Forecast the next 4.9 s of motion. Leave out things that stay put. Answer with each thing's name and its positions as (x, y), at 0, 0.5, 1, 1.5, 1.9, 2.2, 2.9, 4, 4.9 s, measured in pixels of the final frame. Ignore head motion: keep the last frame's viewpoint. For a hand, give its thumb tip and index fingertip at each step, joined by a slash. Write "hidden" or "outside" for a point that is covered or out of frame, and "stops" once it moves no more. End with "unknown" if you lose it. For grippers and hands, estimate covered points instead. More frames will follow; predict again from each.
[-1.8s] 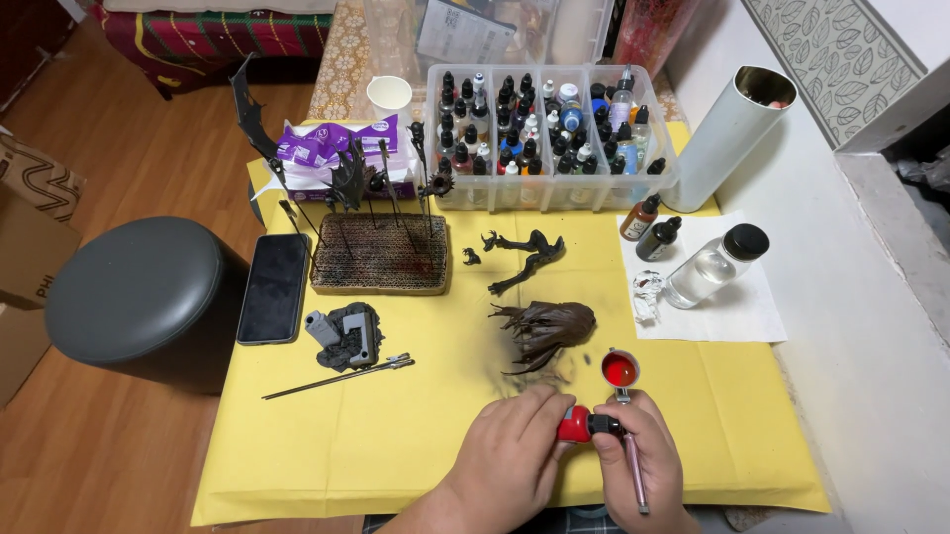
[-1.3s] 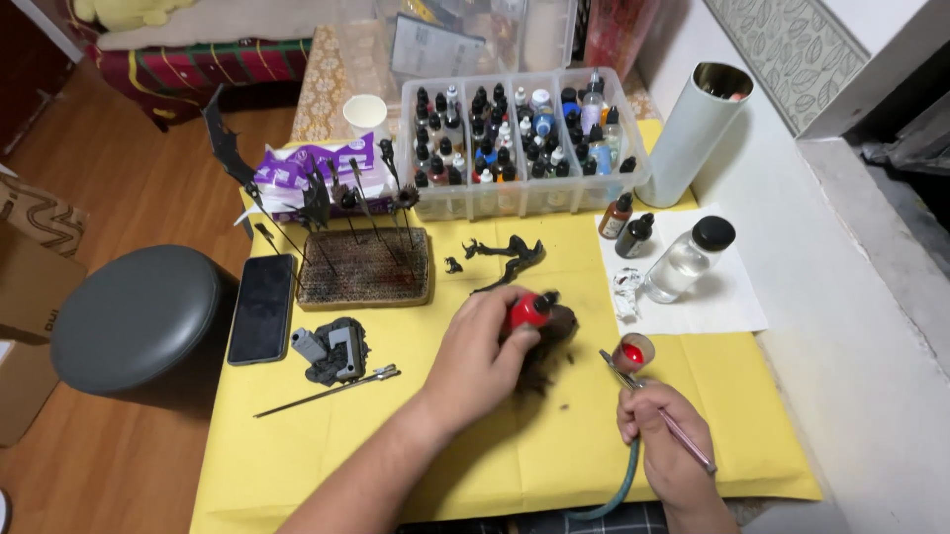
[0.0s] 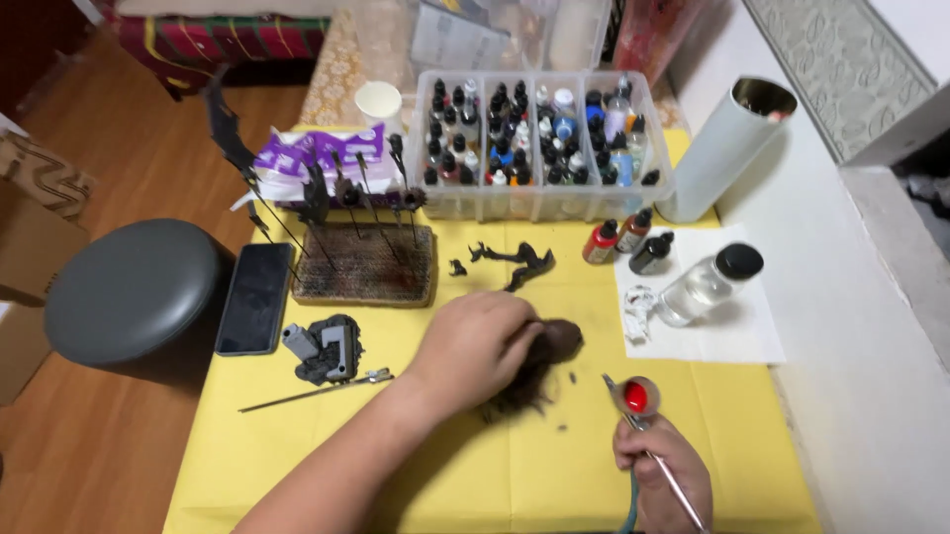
airbrush with pink handle and paint cup: (644, 438) (633, 457) (640, 459) (643, 445) (645, 454) (640, 462) (639, 465) (631, 466) (629, 465)
thin dark stick with metal clip: (322, 392) (322, 392) (322, 392) (322, 392) (322, 392) (320, 402) (327, 402) (594, 429) (590, 430)
left hand: (535, 327)/(522, 336) (498, 340)/(497, 341) (488, 332)/(493, 333) (464, 350)/(491, 343) (289, 398)/(304, 387) (294, 408)/(303, 407) (287, 417)/(301, 398) (586, 425)/(596, 434) (572, 423)/(581, 427)
right hand: (645, 464)/(619, 450) (631, 479)/(612, 473) (635, 476)/(617, 470) (642, 477)/(621, 457) (646, 476)/(624, 463) (639, 479)/(618, 461) (635, 479)/(617, 481) (624, 488)/(607, 482) (621, 486)/(602, 479)

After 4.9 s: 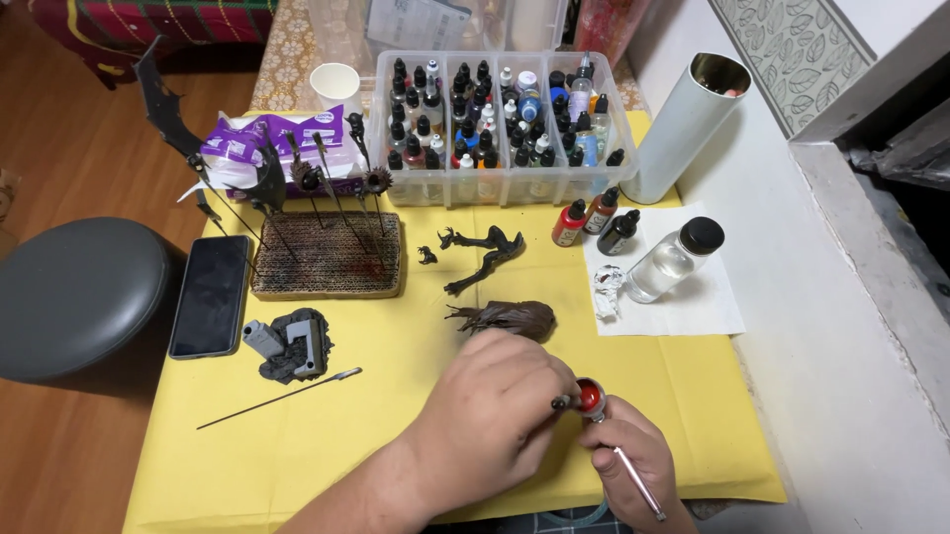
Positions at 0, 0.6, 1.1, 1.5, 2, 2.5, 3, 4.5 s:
thin dark stick with metal clip: (570, 402) (576, 403) (575, 395) (583, 403) (588, 398) (568, 381) (579, 398) (565, 391)
left hand: (552, 395)/(562, 399) (564, 396)/(568, 401) (563, 394)/(571, 398) (568, 399)/(569, 405) (568, 395)/(567, 401) (551, 382)/(556, 386) (568, 385)/(561, 397) (555, 388)/(558, 393)

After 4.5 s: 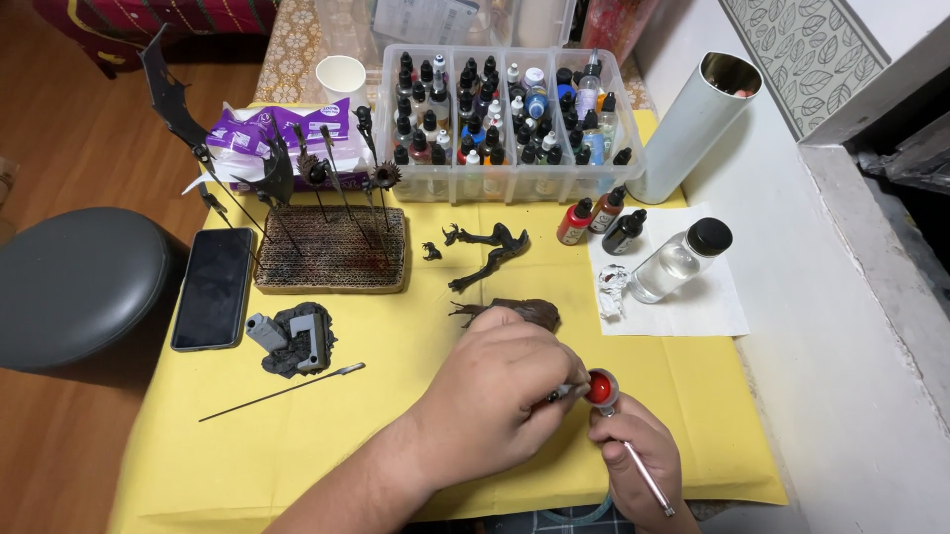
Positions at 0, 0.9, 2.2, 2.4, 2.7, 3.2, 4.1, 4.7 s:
airbrush with pink handle and paint cup: (616, 429) (617, 430) (644, 429) (648, 428) (655, 430) (671, 431) (669, 428) (679, 435)
thin dark stick with metal clip: (573, 390) (574, 386) (593, 269) (611, 282) (608, 308) (607, 315) (593, 274) (604, 338)
left hand: (564, 387)/(567, 392) (573, 394)/(580, 395) (604, 273)/(599, 278) (601, 287)/(598, 292) (587, 309)/(586, 315) (599, 319)/(598, 325) (601, 271)/(586, 292) (586, 338)/(592, 352)
right hand: (611, 446)/(590, 443) (614, 449)/(592, 445) (640, 440)/(612, 438) (646, 441)/(617, 439) (654, 443)/(624, 441) (669, 439)/(640, 438) stops

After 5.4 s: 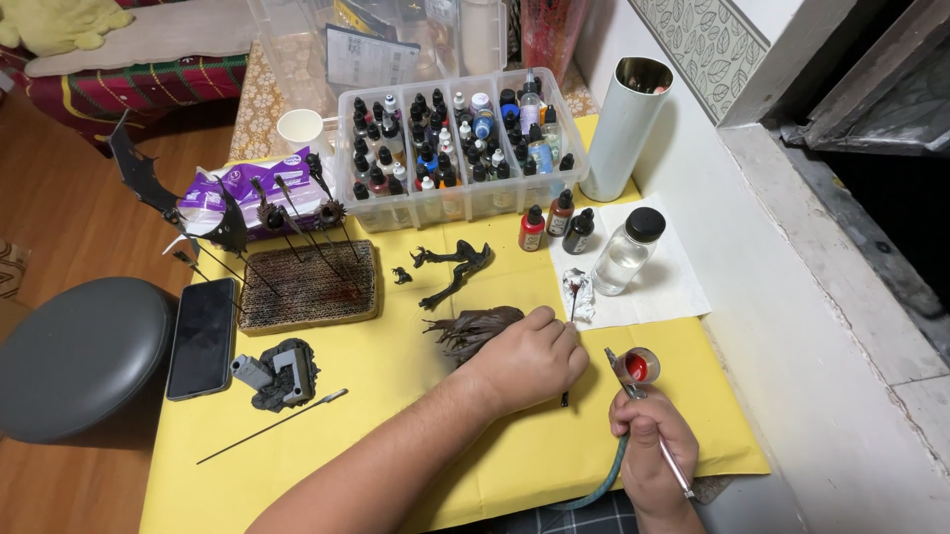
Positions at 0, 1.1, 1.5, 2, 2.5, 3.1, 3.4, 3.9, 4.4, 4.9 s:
airbrush with pink handle and paint cup: (643, 414) (646, 413) (646, 413) (647, 414) (653, 403) (647, 414) (632, 418) (618, 425) (670, 392) (694, 355)
thin dark stick with metal clip: (570, 338) (563, 338) (574, 344) (572, 342) (443, 358) (302, 439) (317, 420) (285, 425) stops
left hand: (558, 338)/(557, 363) (555, 327)/(548, 356) (557, 342)/(557, 369) (596, 348)/(563, 358) (465, 351)/(464, 338) (314, 438)/(313, 436) (323, 423)/(311, 418) (364, 451)/(358, 436) (424, 454)/(430, 452) (529, 293)/(542, 295)
right hand: (641, 417)/(619, 421) (644, 416)/(620, 421) (646, 417)/(621, 420) (647, 419)/(621, 420) (658, 418)/(637, 413) (644, 422)/(624, 417) (619, 420)/(606, 421) (600, 432)/(587, 426) (651, 388)/(666, 370) (675, 350)/(691, 332)

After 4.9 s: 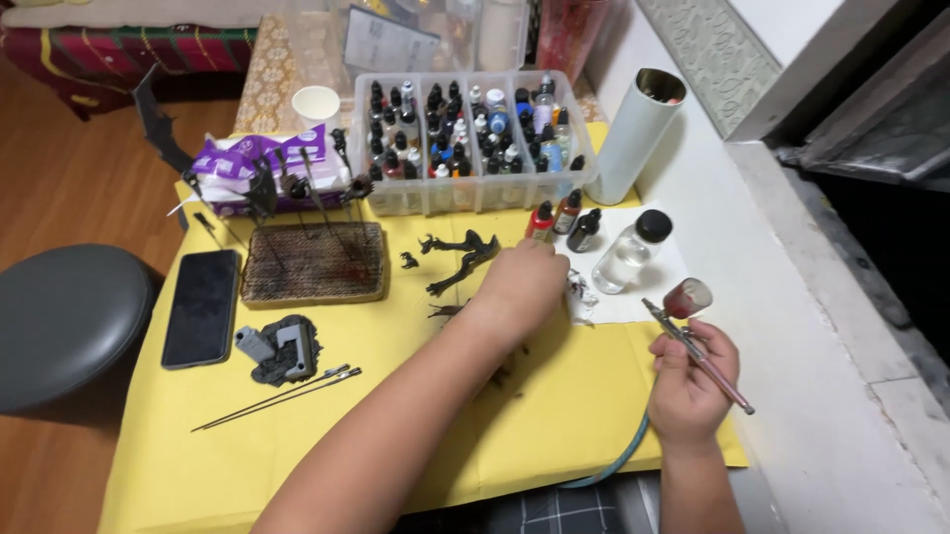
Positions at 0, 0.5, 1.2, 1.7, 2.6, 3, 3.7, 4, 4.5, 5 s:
airbrush with pink handle and paint cup: (695, 350) (696, 351) (691, 350) (678, 348) (629, 328) stops
crumpled paint-stained tissue: (580, 295) (588, 300) (593, 311) (587, 299) (568, 306) stops
left hand: (540, 283)/(551, 286) (558, 283)/(571, 283) (567, 306)/(577, 309) (576, 309)/(573, 300) (556, 310)/(559, 306) stops
right hand: (677, 344)/(692, 329) (677, 347)/(689, 329) (672, 346)/(684, 324) (659, 344)/(664, 325) (613, 327)/(611, 309) stops

